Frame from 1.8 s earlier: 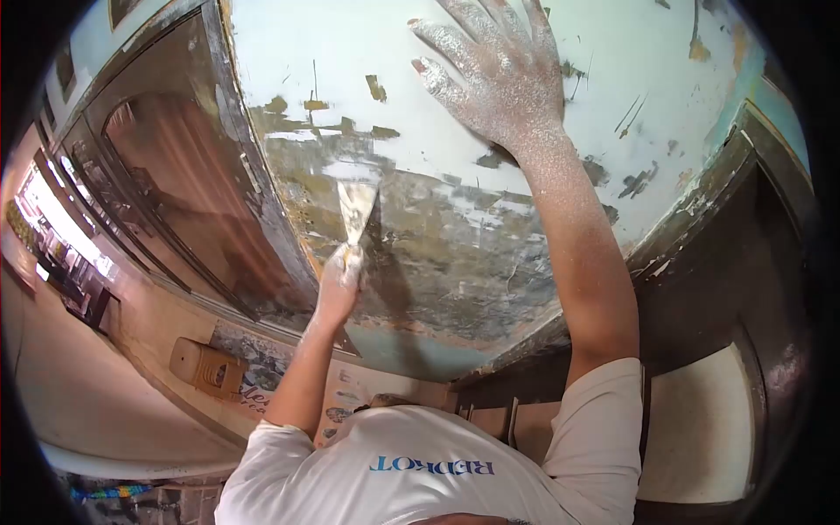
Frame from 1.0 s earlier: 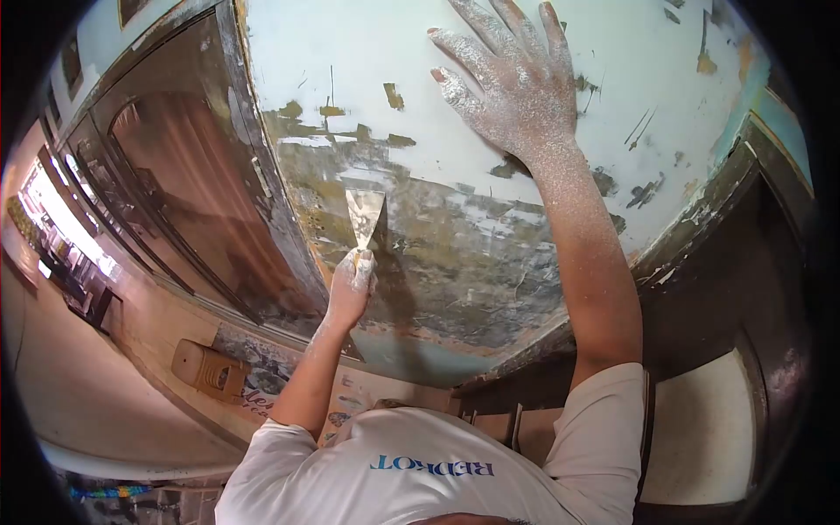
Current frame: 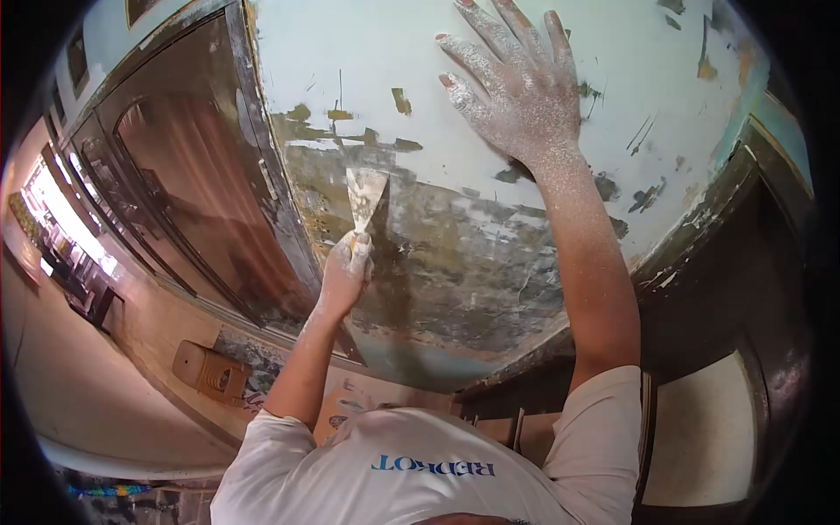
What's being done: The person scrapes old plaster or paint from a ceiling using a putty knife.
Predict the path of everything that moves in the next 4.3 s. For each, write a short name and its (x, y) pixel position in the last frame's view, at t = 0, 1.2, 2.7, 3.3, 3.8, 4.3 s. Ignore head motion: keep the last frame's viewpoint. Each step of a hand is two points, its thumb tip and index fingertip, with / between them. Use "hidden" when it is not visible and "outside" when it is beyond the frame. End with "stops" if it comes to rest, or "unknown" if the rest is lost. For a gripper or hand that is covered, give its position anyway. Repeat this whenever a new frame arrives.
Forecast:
putty knife with yellow handle: (362, 218) (366, 253) (340, 274) (318, 195) (323, 193) (365, 212)
left hand: (367, 237)/(370, 255) (370, 268)/(372, 280) (338, 287)/(342, 297) (317, 214)/(323, 230) (322, 216)/(325, 229) (363, 254)/(366, 254)

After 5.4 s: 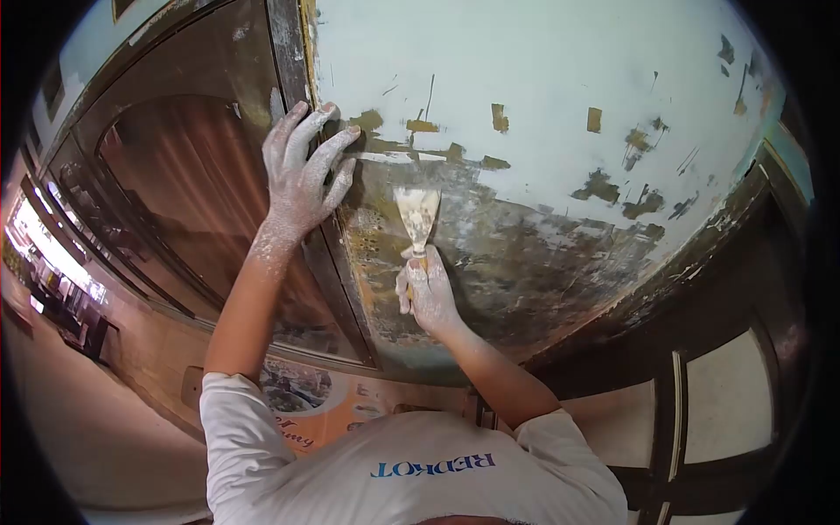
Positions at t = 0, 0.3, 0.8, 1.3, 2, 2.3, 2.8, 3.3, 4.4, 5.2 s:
putty knife with yellow handle: (419, 236) (421, 235) (482, 217) (484, 196) (423, 191) (400, 184) (483, 205) (469, 185) (410, 165) (518, 236)
left hand: (342, 160)/(350, 129) (343, 162)/(343, 128) (344, 170)/(341, 133) (342, 171)/(339, 134) (328, 164)/(319, 124) (322, 168)/(319, 126) (326, 170)/(324, 129) (350, 171)/(322, 125) (333, 167)/(323, 125) (438, 184)/(424, 133)
right hand: (410, 259)/(404, 259) (421, 245)/(406, 252) (493, 247)/(498, 235) (515, 220)/(513, 205) (454, 216)/(456, 194) (431, 212)/(436, 195) (509, 229)/(509, 213) (502, 215)/(502, 199) (446, 195)/(448, 179) (512, 257)/(497, 258)

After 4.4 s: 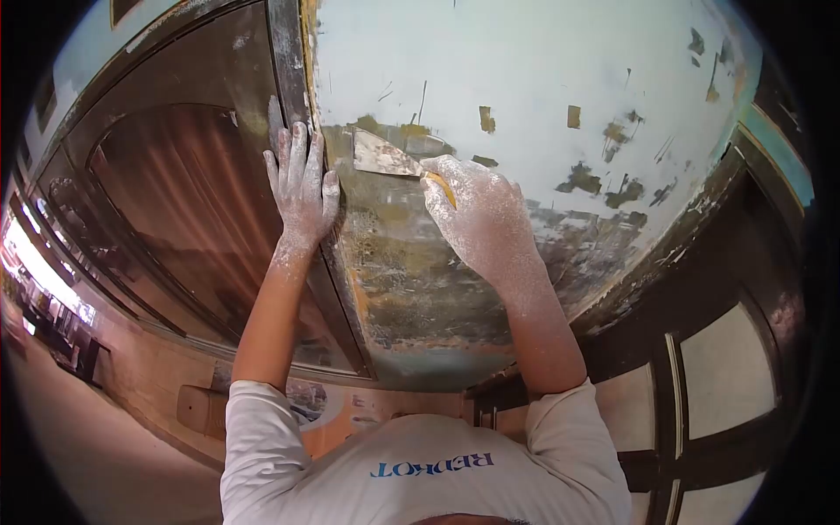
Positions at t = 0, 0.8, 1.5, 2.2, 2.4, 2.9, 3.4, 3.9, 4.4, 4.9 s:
putty knife with yellow handle: (406, 165) (507, 231) (547, 236) (572, 259) (589, 247) (571, 258) (565, 244) (541, 262) (542, 239) (511, 242)
left hand: (329, 172)/(318, 132) (430, 185)/(415, 137) (425, 187)/(418, 142) (557, 196)/(574, 156) (557, 195)/(570, 156) (549, 189)/(568, 154) (457, 169)/(463, 134) (429, 161)/(425, 120) stops
right hand: (441, 192)/(441, 177) (503, 251)/(488, 254) (542, 260)/(528, 259) (571, 276)/(555, 274) (587, 264)/(573, 262) (570, 276)/(559, 271) (562, 267)/(549, 263) (536, 281)/(522, 278) (534, 264)/(522, 259) (505, 270)/(496, 265)

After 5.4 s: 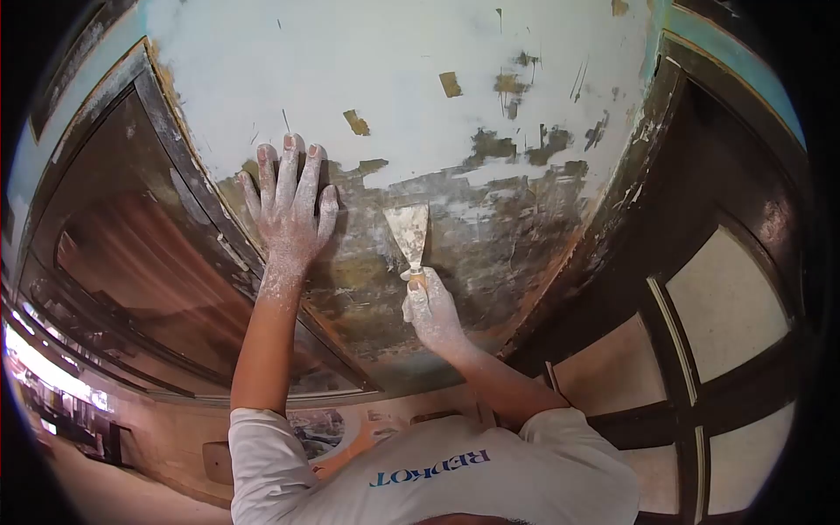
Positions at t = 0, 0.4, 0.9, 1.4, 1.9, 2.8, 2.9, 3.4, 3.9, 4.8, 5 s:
putty knife with yellow handle: (413, 253) (396, 223) (439, 221) (506, 205) (541, 186) (576, 202) (574, 198) (575, 235) (586, 227) (614, 177) (606, 188)
left hand: (324, 187)/(311, 145) (323, 185)/(311, 146) (323, 187)/(308, 147) (375, 174)/(361, 128) (447, 159)/(447, 110) (450, 159)/(443, 108) (453, 157)/(447, 106) (532, 158)/(541, 107) unknown
right hand: (408, 283)/(402, 279) (395, 255)/(389, 255) (437, 251)/(426, 248) (507, 225)/(496, 227) (543, 213)/(525, 213) (571, 227)/(571, 215) (569, 228)/(567, 217) (574, 256)/(575, 245) (586, 248)/(586, 237) (613, 206)/(613, 198) (607, 214)/(607, 205)

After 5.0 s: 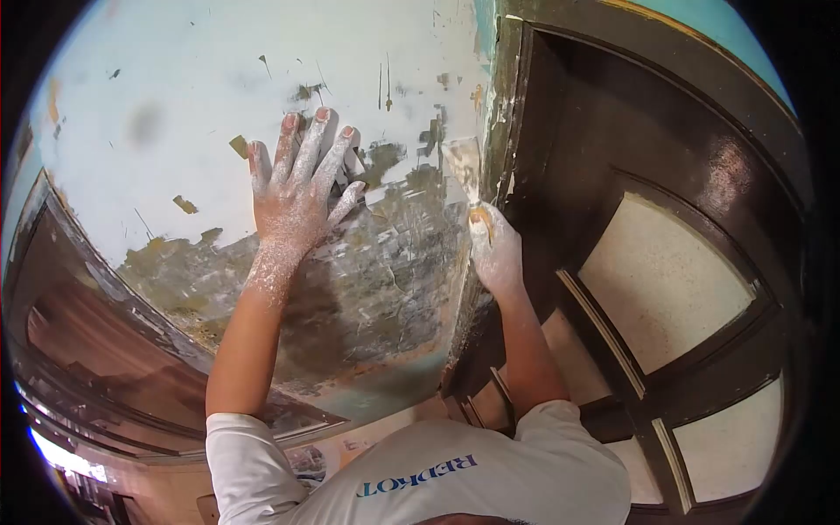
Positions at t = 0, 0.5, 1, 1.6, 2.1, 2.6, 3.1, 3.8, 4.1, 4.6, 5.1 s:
putty knife with yellow handle: (471, 188) (476, 149) (474, 40) (461, 161) (450, 239) (413, 190) (415, 236) (377, 245) (364, 246) (352, 253) (347, 259)
right hand: (474, 216)/(479, 205) (478, 180)/(484, 170) (480, 63)/(478, 64) outside (448, 268)/(463, 239) (417, 226)/(422, 197) (415, 257)/(422, 233) (382, 270)/(386, 242) (373, 278)/(374, 252) (359, 286)/(363, 262) (350, 293)/(355, 272)

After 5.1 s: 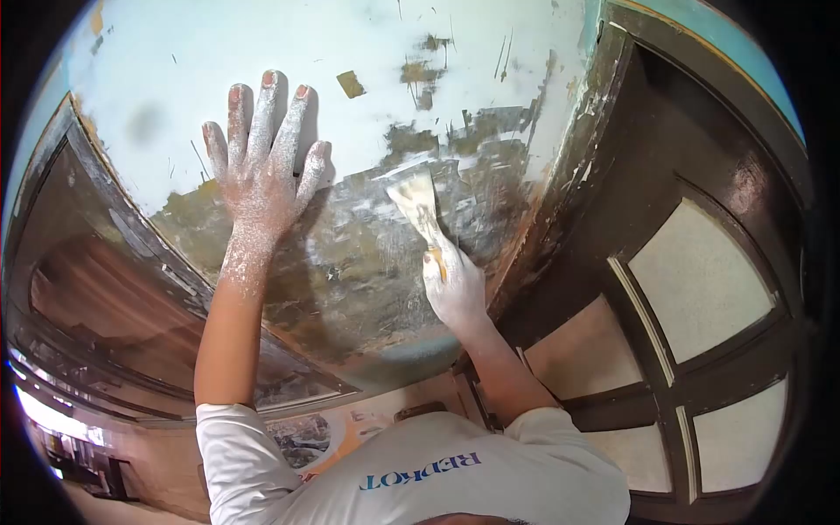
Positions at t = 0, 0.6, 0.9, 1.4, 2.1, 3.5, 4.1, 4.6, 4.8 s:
putty knife with yellow handle: (427, 223) (452, 221) (470, 200) (434, 265) (492, 238) (527, 224) (534, 209) (542, 202) (544, 189)
left hand: (312, 140)/(302, 90) (311, 142)/(301, 93) (310, 143)/(301, 98) (313, 156)/(304, 106) (311, 157)/(298, 111) (432, 144)/(443, 98) stops
right hand: (427, 259)/(433, 237) (453, 251)/(460, 226) (471, 235)/(478, 208) (437, 288)/(439, 259) (490, 264)/(498, 243) (526, 249)/(532, 228) (534, 234)/(540, 212) (539, 225)/(546, 201) (543, 217)/(550, 193)

